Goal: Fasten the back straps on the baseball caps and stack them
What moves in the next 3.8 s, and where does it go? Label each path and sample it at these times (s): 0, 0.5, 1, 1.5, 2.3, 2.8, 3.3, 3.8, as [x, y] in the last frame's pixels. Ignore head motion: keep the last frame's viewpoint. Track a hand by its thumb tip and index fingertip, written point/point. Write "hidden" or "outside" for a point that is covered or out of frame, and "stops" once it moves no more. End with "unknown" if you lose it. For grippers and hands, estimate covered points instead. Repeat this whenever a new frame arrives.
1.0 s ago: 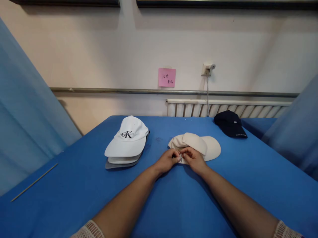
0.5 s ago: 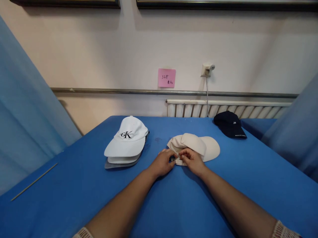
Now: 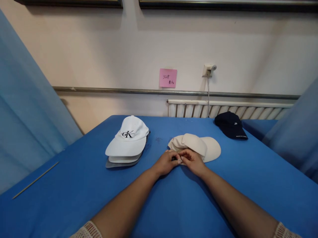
beige baseball cap: [195, 147] [194, 147] [195, 147] [196, 146] [190, 150] [189, 150] [194, 129] [180, 141]
left hand: [182, 163]/[180, 163] [178, 154]/[176, 154] [178, 159]/[180, 153] [162, 151]/[166, 150] [172, 156]/[170, 147] [169, 154]/[169, 150] [162, 144]/[159, 139] [162, 141]/[164, 140]
right hand: [180, 158]/[179, 156] [177, 162]/[177, 156] [178, 158]/[178, 156] [179, 160]/[180, 157] [205, 143]/[204, 139] [211, 142]/[211, 143] [211, 140]/[209, 139] [203, 143]/[202, 143]

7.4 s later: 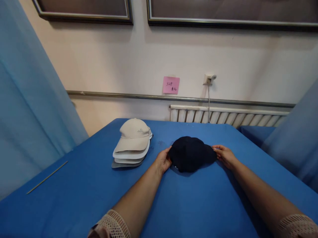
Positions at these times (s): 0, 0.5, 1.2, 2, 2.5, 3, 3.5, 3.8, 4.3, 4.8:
navy baseball cap: [191, 153] [188, 152] [194, 148] [196, 148] [196, 148] [196, 148] [195, 148] [195, 149] [195, 148] [193, 145]
left hand: [172, 147]/[174, 147] [169, 147]/[172, 148] [189, 169]/[191, 164] [188, 157]/[185, 153] [183, 151]/[181, 149] [185, 157]/[187, 155] [178, 162]/[183, 160] [181, 163]/[185, 161] [175, 155]/[178, 153] [162, 145]/[162, 143]
right hand: [212, 149]/[213, 148] [184, 165]/[177, 160] [193, 155]/[190, 155] [184, 163]/[183, 161] [184, 163]/[184, 161] [184, 162]/[183, 158] [186, 160]/[185, 158] [183, 168]/[182, 159] [186, 161]/[185, 159] [189, 157]/[188, 155]

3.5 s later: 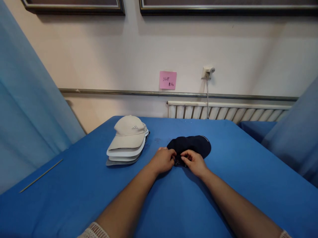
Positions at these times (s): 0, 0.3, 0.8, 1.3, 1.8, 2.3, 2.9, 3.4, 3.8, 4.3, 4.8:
navy baseball cap: [190, 145] [190, 146] [190, 145] [187, 142] [189, 140] [179, 143] [176, 149] [184, 137] [178, 140] [185, 134] [167, 127]
left hand: [173, 160]/[179, 157] [176, 161]/[180, 159] [170, 152]/[173, 151] [157, 142]/[158, 140] [174, 143]/[177, 148] [160, 140]/[161, 139] [160, 143]/[163, 141] [160, 140]/[165, 142] [162, 142]/[162, 137] [179, 150]/[179, 149] [163, 138]/[161, 135]
right hand: [182, 157]/[181, 156] [178, 166]/[177, 157] [181, 159]/[180, 157] [184, 155]/[183, 153] [190, 151]/[190, 147] [189, 155]/[185, 151] [197, 146]/[197, 147] [206, 145]/[203, 142] [201, 147]/[200, 144] [195, 148]/[196, 144] [182, 159]/[182, 158]

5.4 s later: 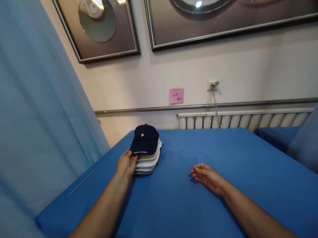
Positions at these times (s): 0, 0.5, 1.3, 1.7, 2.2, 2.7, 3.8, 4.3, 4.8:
right hand: [195, 169]/[195, 169] [194, 168]/[195, 169] [194, 163]/[197, 165] [209, 147]/[202, 154] [232, 123]/[220, 139] [224, 126]/[219, 142] [195, 165]/[197, 170] [197, 163]/[199, 167] [197, 163]/[199, 167]

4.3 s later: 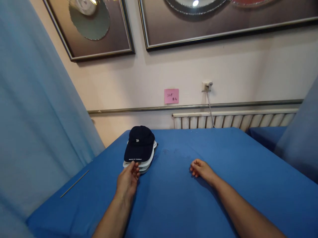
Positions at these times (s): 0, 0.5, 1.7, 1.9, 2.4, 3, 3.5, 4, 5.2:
navy baseball cap: [140, 143] [141, 139] [186, 166] [191, 162] [191, 160] [185, 158] [182, 151] stops
left hand: [135, 162]/[136, 163] [140, 149]/[139, 153] [179, 134]/[176, 136] [179, 130]/[177, 130] [180, 159]/[177, 159] [172, 153]/[171, 153] [170, 151]/[169, 149] [171, 155]/[173, 153] [188, 177]/[192, 169]
right hand: [190, 164]/[192, 167] [190, 164]/[192, 167] [196, 155]/[194, 155] [201, 152]/[201, 152] [200, 153]/[201, 151] [204, 158]/[201, 157] [194, 160]/[190, 157] [198, 167]/[193, 166] [194, 165]/[190, 165]

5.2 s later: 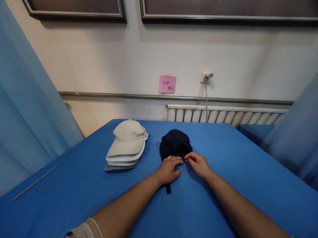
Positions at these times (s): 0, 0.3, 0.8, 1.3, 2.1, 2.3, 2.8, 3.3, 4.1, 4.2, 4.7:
left hand: [182, 172]/[187, 164] [182, 163]/[184, 159] [181, 165]/[183, 160] [178, 163]/[185, 156] [184, 165]/[182, 161] [182, 163]/[179, 160] [182, 162]/[183, 161] stops
right hand: [188, 160]/[184, 159] [186, 163]/[182, 159] [185, 163]/[182, 159] [187, 160]/[185, 157] [183, 161]/[183, 160] [182, 165]/[181, 160] [182, 166]/[183, 162] [182, 167]/[182, 164] stops

